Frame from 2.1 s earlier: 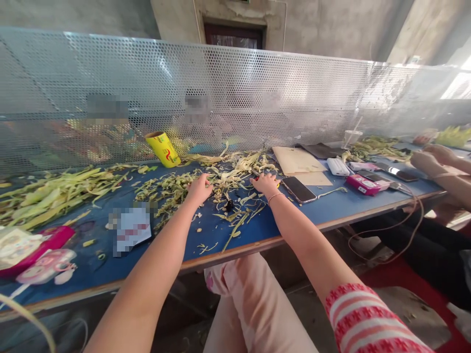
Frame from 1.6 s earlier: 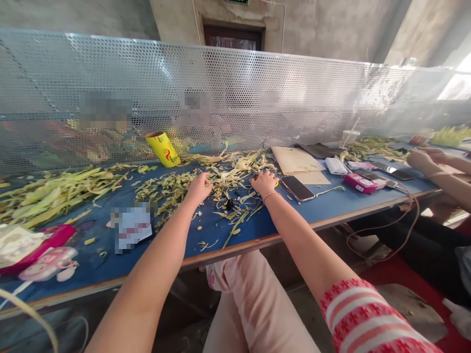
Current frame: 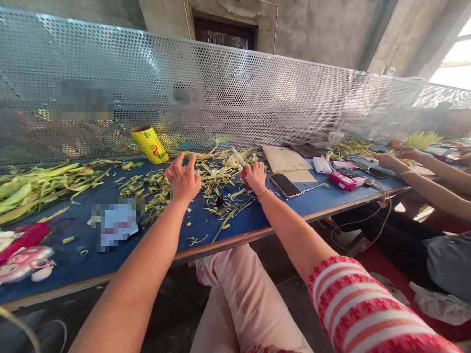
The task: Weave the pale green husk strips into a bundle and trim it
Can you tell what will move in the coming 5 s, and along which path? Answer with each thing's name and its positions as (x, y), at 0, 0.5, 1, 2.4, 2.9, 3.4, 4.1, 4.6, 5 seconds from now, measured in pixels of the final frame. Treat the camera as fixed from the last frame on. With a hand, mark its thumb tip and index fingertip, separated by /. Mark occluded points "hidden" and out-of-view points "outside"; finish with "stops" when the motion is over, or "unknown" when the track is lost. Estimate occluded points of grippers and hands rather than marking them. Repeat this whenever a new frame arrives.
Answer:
red and yellow scissors: (244, 170) (252, 165) (254, 166) (248, 176) stops
broad pale green husk: hidden hidden hidden hidden hidden (271, 140) (192, 163) (196, 166) (201, 164)
left hand: (198, 173)/(193, 156) (186, 170)/(176, 152) (184, 170)/(177, 155) (188, 172)/(186, 161) (189, 172)/(188, 161) (190, 173)/(190, 162) (209, 173)/(207, 174) (209, 175)/(205, 171) (203, 171)/(201, 169)
right hand: (248, 166)/(251, 164) (260, 160)/(256, 163) (259, 161)/(257, 163) unknown

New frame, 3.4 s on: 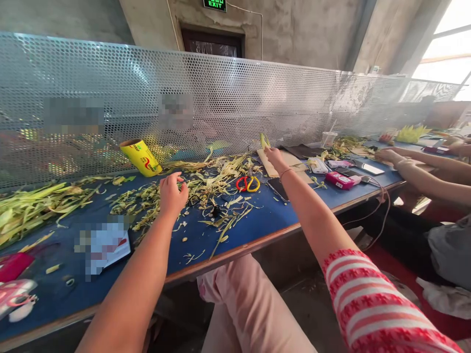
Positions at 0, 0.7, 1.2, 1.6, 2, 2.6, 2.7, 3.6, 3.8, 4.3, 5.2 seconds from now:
broad pale green husk: (265, 145) (186, 174) (190, 177) (195, 175) (202, 174) (230, 160) (233, 165) (224, 171) (232, 150) (209, 187) (206, 193)
narrow pale husk strip: hidden hidden hidden hidden hidden (195, 192) (195, 193) (168, 185) (150, 180) hidden hidden
left hand: (184, 185)/(183, 174) (204, 183)/(202, 184) (204, 185)/(200, 181) (198, 182)/(195, 179) (185, 177)/(185, 180) (166, 186)/(165, 184) (167, 186)/(166, 184) (152, 186)/(153, 185) (156, 186)/(157, 185) (199, 179)/(201, 182) (206, 189)/(205, 184)
right hand: (264, 147)/(263, 151) (201, 189)/(207, 184) (207, 183)/(211, 185) (211, 184)/(212, 180) (219, 182)/(218, 176) (244, 166)/(247, 164) (241, 168)/(243, 166) (231, 170)/(225, 170) (240, 163)/(235, 164) (216, 182)/(207, 184) (209, 184)/(212, 181)

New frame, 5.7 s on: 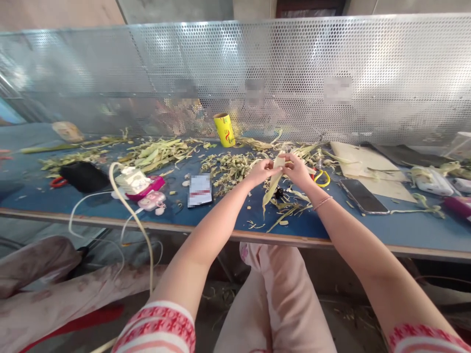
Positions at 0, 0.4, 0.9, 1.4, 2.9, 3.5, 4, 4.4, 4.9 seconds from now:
left hand: (284, 170)/(276, 170) (275, 166)/(274, 167) (270, 161)/(271, 163) (271, 160)/(272, 166) (273, 157)/(272, 162) (274, 156)/(274, 160) (269, 158)/(270, 160) (270, 157)/(270, 160) (274, 159)/(273, 160)
right hand: (280, 169)/(278, 159) (276, 172)/(275, 160) (276, 173)/(271, 160) (279, 173)/(270, 160) (278, 170)/(268, 160) (275, 173)/(270, 158) stops

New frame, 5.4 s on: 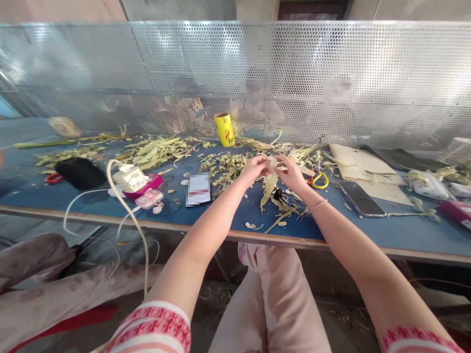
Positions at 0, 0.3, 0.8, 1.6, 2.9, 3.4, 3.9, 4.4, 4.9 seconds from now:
right hand: (276, 170)/(272, 159) (276, 169)/(274, 157) (278, 168)/(276, 159) (279, 167)/(276, 158) (277, 169)/(277, 165) (278, 169)/(278, 169) stops

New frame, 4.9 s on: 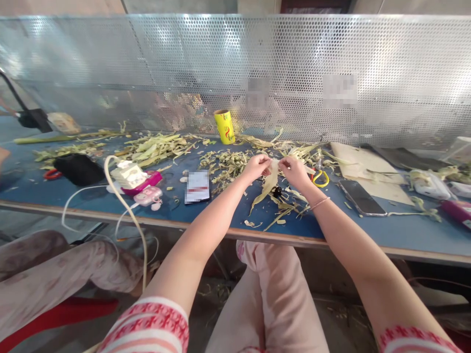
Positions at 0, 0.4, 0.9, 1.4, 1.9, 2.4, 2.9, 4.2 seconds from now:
broad pale green husk: (269, 181) (261, 175) (259, 174) (258, 174) (257, 176) (260, 175) (273, 167) (263, 178)
black thread bundle: (277, 192) (277, 190) (296, 157) (329, 140) (285, 178) (277, 179) (280, 175) (275, 177)
left hand: (271, 160)/(271, 162) (258, 153)/(259, 155) (256, 153)/(256, 155) (256, 155)/(257, 158) (265, 166)/(264, 162) (267, 166)/(266, 164) (276, 172)/(280, 162) (273, 164)/(274, 167)
right hand: (280, 165)/(279, 167) (276, 191)/(274, 188) (294, 159)/(292, 157) (335, 137)/(332, 133) (280, 174)/(276, 173) (275, 180)/(270, 182) (282, 172)/(278, 172) (278, 174)/(274, 174)

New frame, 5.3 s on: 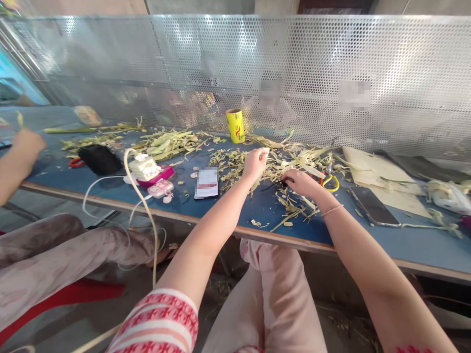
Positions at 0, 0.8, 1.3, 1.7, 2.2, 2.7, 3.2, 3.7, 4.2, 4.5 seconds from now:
broad pale green husk: (259, 172) (266, 186) (275, 175) (273, 170) (275, 171) (277, 171) (273, 171) (270, 168) (266, 163) (268, 164)
black thread bundle: (288, 180) (287, 168) (287, 172) (280, 186) stops
left hand: (263, 156)/(268, 155) (281, 164)/(287, 160) (280, 163)/(284, 164) (278, 163)/(278, 164) (276, 165)/(278, 167) (275, 166)/(278, 167) (275, 166)/(277, 167) (271, 163)/(274, 164) (269, 157)/(270, 157) (268, 156)/(270, 156)
right hand: (286, 180)/(282, 181) (286, 169)/(286, 164) (285, 172)/(280, 168) (277, 189)/(274, 190) (281, 184)/(276, 186) (285, 174)/(280, 176) (294, 165)/(290, 165) (297, 167)/(292, 166) (277, 188)/(275, 191) (282, 182)/(279, 185)

